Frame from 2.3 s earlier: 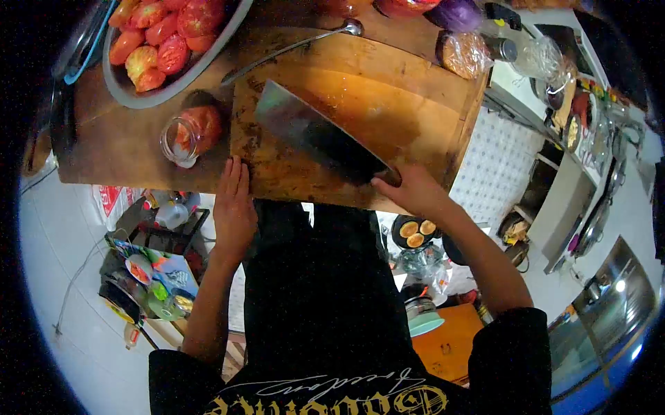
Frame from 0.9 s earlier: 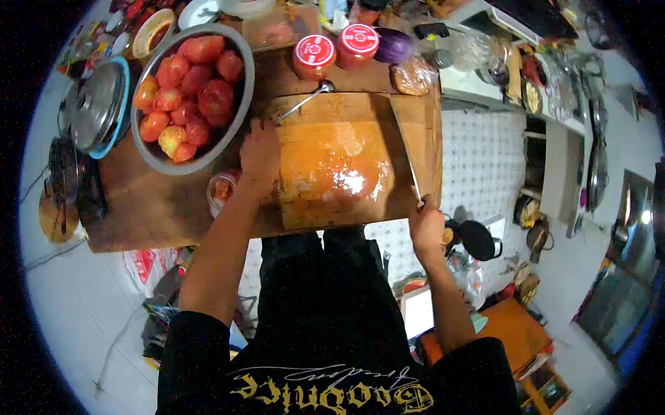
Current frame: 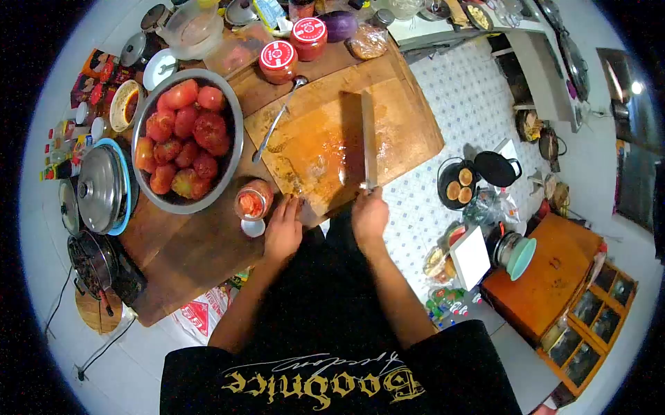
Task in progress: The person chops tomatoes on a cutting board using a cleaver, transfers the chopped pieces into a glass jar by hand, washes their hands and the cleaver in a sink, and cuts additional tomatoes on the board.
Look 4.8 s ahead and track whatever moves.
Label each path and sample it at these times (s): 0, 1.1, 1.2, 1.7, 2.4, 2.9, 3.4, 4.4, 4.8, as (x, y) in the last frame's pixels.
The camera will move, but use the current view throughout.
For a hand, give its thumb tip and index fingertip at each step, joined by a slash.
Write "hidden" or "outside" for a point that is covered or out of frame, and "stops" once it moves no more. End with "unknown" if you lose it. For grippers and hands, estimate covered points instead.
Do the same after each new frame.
steel cleaver with wooden handle: (369, 140) (323, 158) (321, 138) (343, 177) (417, 139) (396, 149) (379, 147) (367, 142) (362, 146)
left hand: (294, 220)/(293, 198) (321, 244)/(320, 238) (332, 241)/(331, 235) (318, 239)/(317, 231) (311, 238)/(313, 229) (307, 203)/(310, 195) (315, 167)/(320, 153) (363, 144)/(347, 120) (339, 138)/(338, 115)
right hand: (362, 193)/(370, 196) (373, 167)/(378, 162) (370, 149)/(375, 145) (395, 183)/(387, 172) (433, 176)/(423, 195) (410, 186)/(401, 202) (391, 185)/(383, 202) (375, 184)/(367, 199) (376, 185)/(369, 201)

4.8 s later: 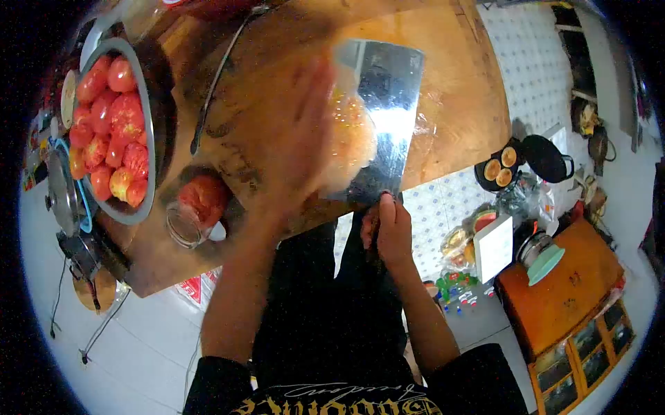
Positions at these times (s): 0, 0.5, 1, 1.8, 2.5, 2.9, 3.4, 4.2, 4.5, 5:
steel cleaver with wooden handle: (374, 119) (367, 121) (363, 122) (364, 119) (362, 120) (394, 108) (436, 140) hidden hidden hidden
left hand: (325, 111)/(318, 68) (351, 114)/(328, 65) (318, 159)/(274, 114) (364, 117)/(337, 73) (377, 124)/(353, 75) (417, 118)/(378, 51) (443, 157)/(383, 91) unknown
right hand: (389, 194)/(373, 217) (373, 196)/(361, 213) (378, 196)/(363, 215) (374, 199)/(360, 218) (377, 212)/(365, 234) (423, 223)/(416, 259) (461, 243)/(449, 274) unknown

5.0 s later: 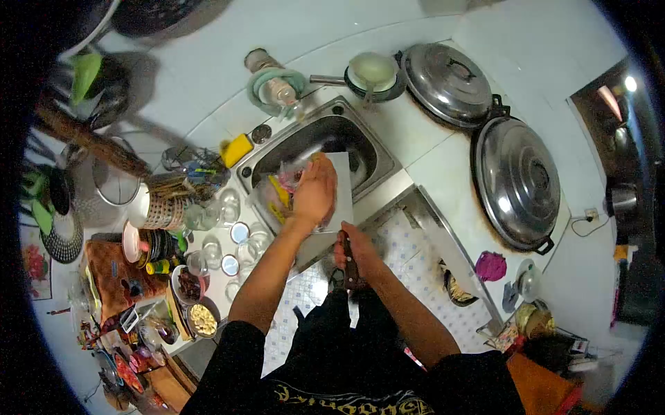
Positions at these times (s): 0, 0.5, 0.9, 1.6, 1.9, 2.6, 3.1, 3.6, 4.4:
steel cleaver with wooden handle: (337, 191) (352, 156) (351, 151) (334, 135) (327, 133) (317, 135) (316, 135) (334, 145) (340, 162)
left hand: (329, 178)/(322, 164) (320, 106)/(311, 117) (325, 101)/(319, 112) (302, 139)/(311, 134) (296, 132)/(305, 129) (277, 134)/(286, 134) (290, 131)/(299, 128) (309, 89)/(290, 107) (316, 180)/(316, 185)
right hand: (344, 224)/(342, 240) (365, 167)/(370, 180) (362, 163)/(367, 174) (346, 149)/(348, 159) (336, 143)/(337, 154) (329, 137)/(326, 146) (327, 138)/(327, 144) (343, 153)/(343, 166) (362, 158)/(371, 167)

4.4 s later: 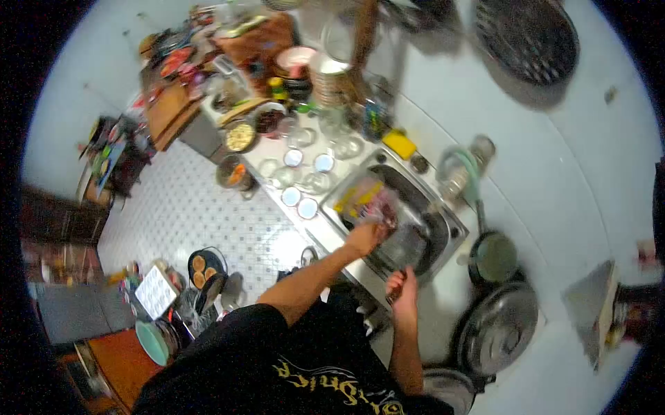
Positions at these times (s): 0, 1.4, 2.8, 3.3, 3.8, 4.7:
steel cleaver with wooden handle: (402, 247) (157, 139) (157, 108) (163, 106) (172, 96) (164, 124)
left hand: (382, 228)/(379, 228) (150, 137)/(158, 139) (138, 113)/(141, 113) (143, 114)/(148, 109) (145, 117)/(149, 109) (145, 111)/(147, 110)
right hand: (409, 265)/(402, 275) (154, 160)/(153, 168) (141, 122)/(143, 124) (148, 118)/(151, 122) (162, 110)/(163, 108) (150, 136)/(146, 138)

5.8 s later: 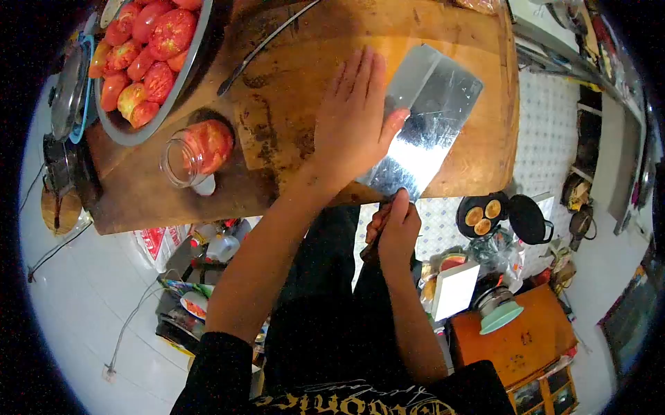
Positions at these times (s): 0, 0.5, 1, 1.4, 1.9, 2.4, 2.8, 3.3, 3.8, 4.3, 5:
steel cleaver with wooden handle: (421, 122) (434, 117) (462, 121) (605, 125) hidden hidden hidden hidden hidden hidden hidden
left hand: (404, 113)/(381, 62) (434, 131)/(426, 87) (460, 143)/(457, 100) (613, 132)/(616, 101) unknown
right hand: (405, 191)/(385, 214) (405, 188)/(383, 210) (431, 207)/(411, 233) (592, 191)/(576, 207) unknown

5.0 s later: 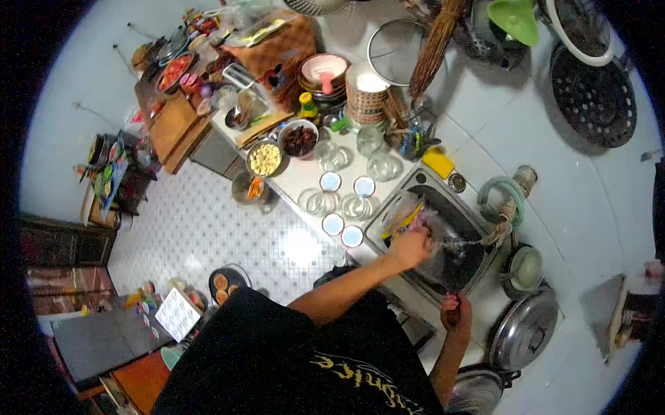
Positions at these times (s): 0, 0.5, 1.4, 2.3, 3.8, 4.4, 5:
steel cleaver with wooden handle: (453, 264) (440, 279) (150, 144) (154, 117) (161, 118) stops
large peeled red tomato: (165, 82) (165, 82) (165, 82) (165, 72) (159, 121) (158, 120) (157, 115)
left hand: (428, 242)/(425, 238) (406, 247)/(406, 240) (145, 142)/(149, 142) (169, 79)/(167, 74) (161, 132)/(167, 116) (159, 130)/(163, 118) (158, 126)/(163, 116)
right hand: (465, 291)/(457, 297) (445, 316)/(437, 321) (154, 156)/(154, 162) (140, 129)/(139, 132) (146, 136)/(150, 139) (149, 135)/(153, 138) (152, 135)/(156, 138)

